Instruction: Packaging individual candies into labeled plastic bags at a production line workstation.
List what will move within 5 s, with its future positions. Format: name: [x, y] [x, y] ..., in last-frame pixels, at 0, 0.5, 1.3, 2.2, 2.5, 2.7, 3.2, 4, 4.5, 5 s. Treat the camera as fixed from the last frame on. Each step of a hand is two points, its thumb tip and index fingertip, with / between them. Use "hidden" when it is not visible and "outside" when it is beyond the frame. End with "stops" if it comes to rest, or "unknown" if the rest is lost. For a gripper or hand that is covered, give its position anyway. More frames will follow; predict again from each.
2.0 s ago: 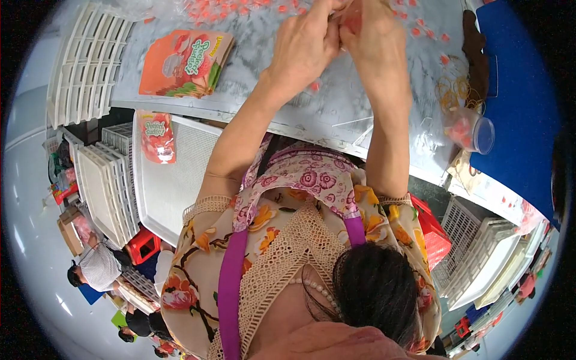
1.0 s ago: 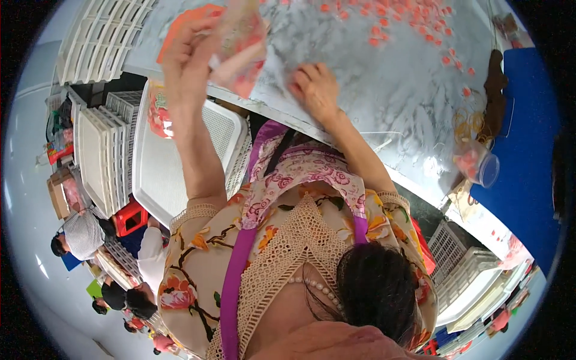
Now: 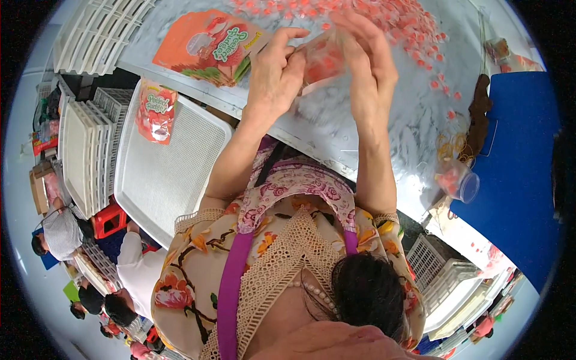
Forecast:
orange printed candy pouch: [320, 61] [309, 73] [301, 69] [223, 119] [190, 138] [191, 143] [165, 123] [178, 127] stops
handful of wrapped pink candies: hidden hidden hidden hidden hidden hidden [382, 57] [357, 94] stops
left hand: [300, 50]/[301, 36] [288, 42]/[286, 22] [290, 65]/[292, 56] [234, 102]/[229, 99] [183, 134]/[184, 131] [173, 140]/[174, 136] [149, 104]/[144, 100] [327, 92]/[336, 84] [327, 93]/[333, 84] [333, 72]/[340, 62]
right hand: [360, 38]/[363, 23] [336, 88]/[345, 69] [351, 67]/[358, 56] [244, 101]/[256, 88] [206, 131]/[211, 115] [204, 129]/[209, 118] [385, 31]/[386, 27] [389, 100]/[392, 89] [363, 128]/[372, 112] [381, 125]/[387, 109]

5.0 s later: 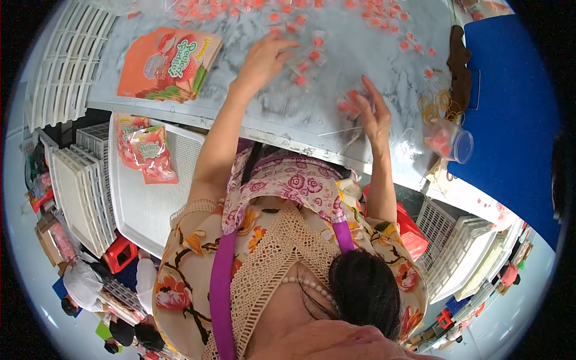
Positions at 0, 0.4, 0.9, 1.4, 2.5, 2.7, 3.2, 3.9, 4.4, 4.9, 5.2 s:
handful of wrapped pink candies: [324, 77] [317, 78] [311, 89] [311, 89] [316, 91] [316, 92] [315, 96] [315, 96] [327, 82] [321, 86] [319, 89]
left hand: [292, 57]/[297, 45] [292, 64]/[297, 53] [278, 31]/[286, 7] [278, 52]/[289, 23] [280, 75]/[277, 58] [274, 81]/[271, 64] [334, 30]/[346, 18] [346, 19]/[363, 12] [335, 60]/[346, 45] [292, 92]/[277, 64] [315, 77]/[314, 64]
right hand: [355, 99]/[358, 81] [329, 58]/[317, 43] [311, 30]/[304, 16] [304, 46]/[305, 29] [396, 31]/[397, 20] [381, 33]/[378, 20] [402, 51]/[406, 38] [388, 50]/[387, 40] [369, 67]/[359, 50] [334, 120]/[362, 74] [307, 115]/[326, 64]

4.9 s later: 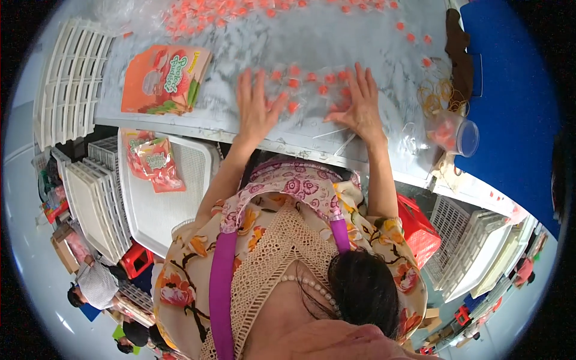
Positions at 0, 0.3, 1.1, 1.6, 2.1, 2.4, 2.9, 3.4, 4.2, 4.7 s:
orange printed candy pouch: [169, 76] [169, 76] [169, 76] [166, 74] [171, 71] [165, 75] [167, 72] [169, 70] [178, 56] [210, 46]
handful of wrapped pink candies: [311, 87] [309, 91] [300, 86] [304, 70] [243, 57] [195, 64] [216, 72] [211, 64] [233, 61] [254, 73]
left hand: [282, 97]/[263, 71] [303, 79]/[302, 66] [195, 72]/[177, 63] [207, 90]/[193, 74] [192, 77]/[192, 82] [195, 83]/[196, 84] [175, 72]/[175, 73] [198, 71]/[193, 72] [197, 61]/[197, 59] [231, 60]/[229, 59]
right hand: [327, 121]/[351, 70] [300, 119]/[313, 65] [296, 89]/[291, 77] [296, 69]/[298, 60] [233, 52]/[234, 51] [185, 64]/[188, 57] [203, 75]/[204, 72] [197, 68]/[197, 66] [226, 65]/[226, 59] [250, 81]/[243, 61]

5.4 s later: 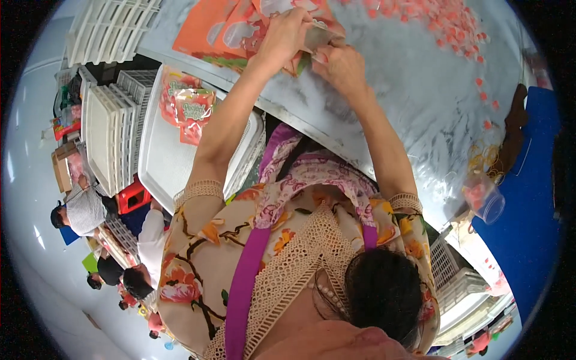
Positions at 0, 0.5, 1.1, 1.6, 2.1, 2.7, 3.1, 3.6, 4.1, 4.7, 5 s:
orange printed candy pouch: [301, 13] [304, 6] [300, 8] [323, 20] [330, 19] [350, 21] [349, 57] [356, 40] [338, 30] [310, 29] [323, 57]
handful of wrapped pink candies: [324, 59] [339, 37] [341, 46] [354, 50] [356, 47] hidden hidden hidden hidden hidden hidden
left hand: [308, 22]/[308, 19] [314, 32]/[314, 28] [335, 37]/[337, 33] [338, 42]/[337, 38] [340, 31]/[339, 28] [360, 47]/[356, 39] [357, 33]/[362, 24] [318, 9]/[323, 10] [298, 10]/[304, 17] [254, 13]/[257, 18] [272, 30]/[274, 35]
right hand: [321, 64]/[324, 54] [330, 37]/[330, 28] [342, 26]/[337, 19] [370, 37]/[354, 29] [357, 35]/[353, 26] [376, 31]/[369, 25] [373, 57]/[359, 53] [394, 21]/[380, 0] [365, 37]/[371, 37] [372, 40]/[370, 30] [393, 27]/[393, 21]

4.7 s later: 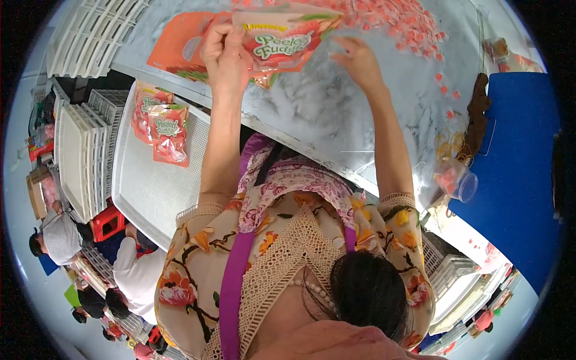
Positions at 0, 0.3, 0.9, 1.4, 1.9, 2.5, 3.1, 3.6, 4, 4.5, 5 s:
orange printed candy pouch: [283, 40] [294, 66] [280, 68] [266, 91] [225, 118] [222, 122] [213, 135] [179, 149] [186, 144] stops
handful of wrapped pink candies: hidden hidden hidden hidden hidden hidden hidden hidden [409, 49] [378, 120] [378, 124]
left hand: [234, 26]/[236, 31] [249, 42]/[250, 47] [261, 52]/[260, 50] [260, 85]/[258, 75] [216, 114]/[211, 109] [209, 116]/[211, 110] [191, 134]/[192, 129] [162, 138]/[164, 136] [159, 105]/[153, 100] [335, 109]/[344, 96] [348, 127]/[365, 103]
right hand: [336, 50]/[335, 41] [356, 35]/[356, 30] [310, 67]/[306, 52] [268, 79]/[276, 65] [220, 116]/[235, 100] [220, 117]/[237, 99] [225, 132]/[236, 115] [376, 46]/[378, 38] [419, 54]/[420, 51] [409, 102]/[404, 92] [408, 128]/[408, 117]

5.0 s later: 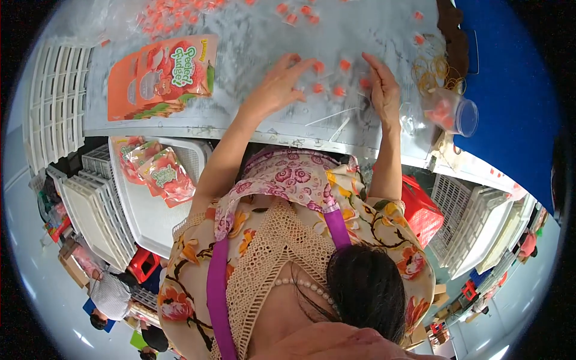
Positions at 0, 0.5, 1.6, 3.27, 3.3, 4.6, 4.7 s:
handful of wrapped pink candies: [337, 79] [333, 91] [333, 91] [333, 91] [333, 91] [286, 66] [289, 65]
left hand: [304, 96]/[312, 64] [308, 54]/[311, 33] [288, 35]/[300, 17] [244, 12]/outside [243, 15]/outside [265, 32]/[268, 23] [250, 45]/[242, 31]
right hand: [373, 71]/[368, 58] [354, 52]/[348, 38] [336, 26]/[323, 16] [290, 16]/[273, 5] [288, 17]/[271, 7] [287, 73]/[279, 49] [293, 70]/[283, 52]

